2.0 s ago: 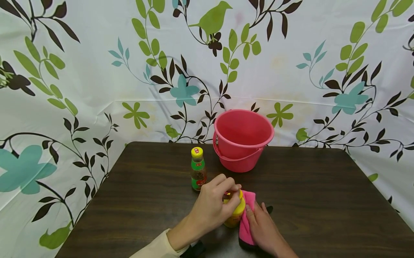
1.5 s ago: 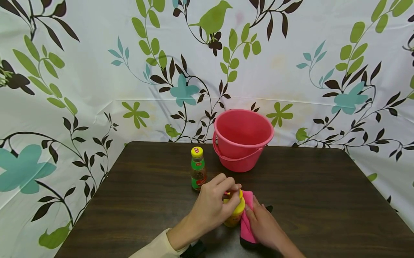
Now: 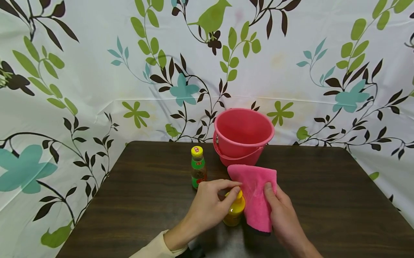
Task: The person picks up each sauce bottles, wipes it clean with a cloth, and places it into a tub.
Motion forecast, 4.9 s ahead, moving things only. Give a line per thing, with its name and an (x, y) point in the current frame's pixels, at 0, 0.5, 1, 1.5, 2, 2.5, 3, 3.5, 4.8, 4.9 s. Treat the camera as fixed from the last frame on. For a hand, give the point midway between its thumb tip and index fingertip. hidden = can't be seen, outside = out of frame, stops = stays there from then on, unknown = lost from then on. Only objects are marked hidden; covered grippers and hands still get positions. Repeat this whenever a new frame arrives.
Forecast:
pink cleaning cloth: (257, 193) (259, 188) (255, 201) (244, 205) (242, 203) (244, 207) (246, 210) (248, 216) (249, 212) (249, 208)
right hand: (253, 182) (257, 175) (249, 185) (232, 184) (230, 185) (231, 191) (235, 198) (236, 204) (235, 189) (236, 187)

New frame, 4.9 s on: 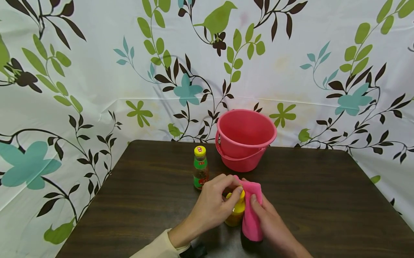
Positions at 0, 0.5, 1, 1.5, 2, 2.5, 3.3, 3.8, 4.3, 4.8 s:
pink cleaning cloth: (252, 209) (254, 194) (259, 188) (266, 195) (264, 211) (250, 212) (247, 214) (250, 219) stops
right hand: (239, 187) (246, 177) (257, 172) (263, 178) (257, 194) (235, 189) (234, 195) (236, 205) (236, 208) (238, 201)

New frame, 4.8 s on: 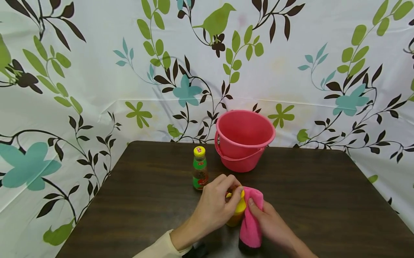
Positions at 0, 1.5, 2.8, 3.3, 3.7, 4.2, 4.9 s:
pink cleaning cloth: (251, 219) (265, 194) (248, 211) (248, 213) (249, 215) (252, 220) (251, 217)
right hand: (237, 201) (260, 176) (233, 185) (237, 192) (237, 198) (238, 199) (237, 191)

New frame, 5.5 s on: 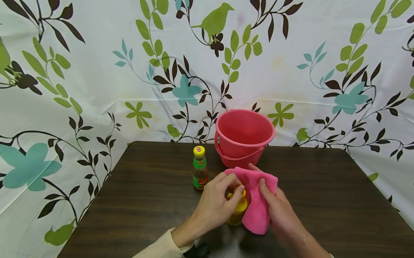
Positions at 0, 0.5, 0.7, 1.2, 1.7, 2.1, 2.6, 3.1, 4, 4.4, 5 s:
pink cleaning cloth: (256, 197) (262, 194) (265, 199) (266, 205) (261, 213) (249, 211) (249, 208) (250, 213) (252, 219) (252, 218) (255, 210)
right hand: (246, 171) (256, 170) (256, 175) (255, 180) (246, 186) (235, 182) (237, 186) (237, 193) (239, 198) (238, 195) (242, 183)

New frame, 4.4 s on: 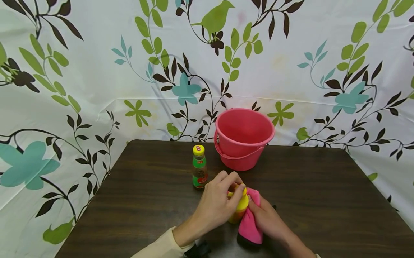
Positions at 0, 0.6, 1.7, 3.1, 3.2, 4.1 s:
pink cleaning cloth: (251, 217) (254, 210) (266, 193) (248, 207) (248, 208) (251, 218)
right hand: (237, 194) (241, 182) (261, 170) (235, 185) (235, 187) (239, 198)

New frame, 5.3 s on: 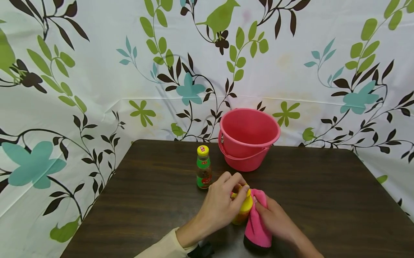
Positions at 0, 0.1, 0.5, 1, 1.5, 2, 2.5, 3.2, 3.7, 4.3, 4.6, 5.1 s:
pink cleaning cloth: (257, 220) (258, 218) (258, 211) (261, 197) (267, 191) (271, 193) (270, 197) (255, 209) (250, 208) (252, 213) (254, 215) (255, 219)
right hand: (245, 198) (244, 196) (245, 187) (254, 175) (262, 168) (266, 168) (265, 172) (244, 180) (238, 184) (241, 194) (242, 196) (242, 199)

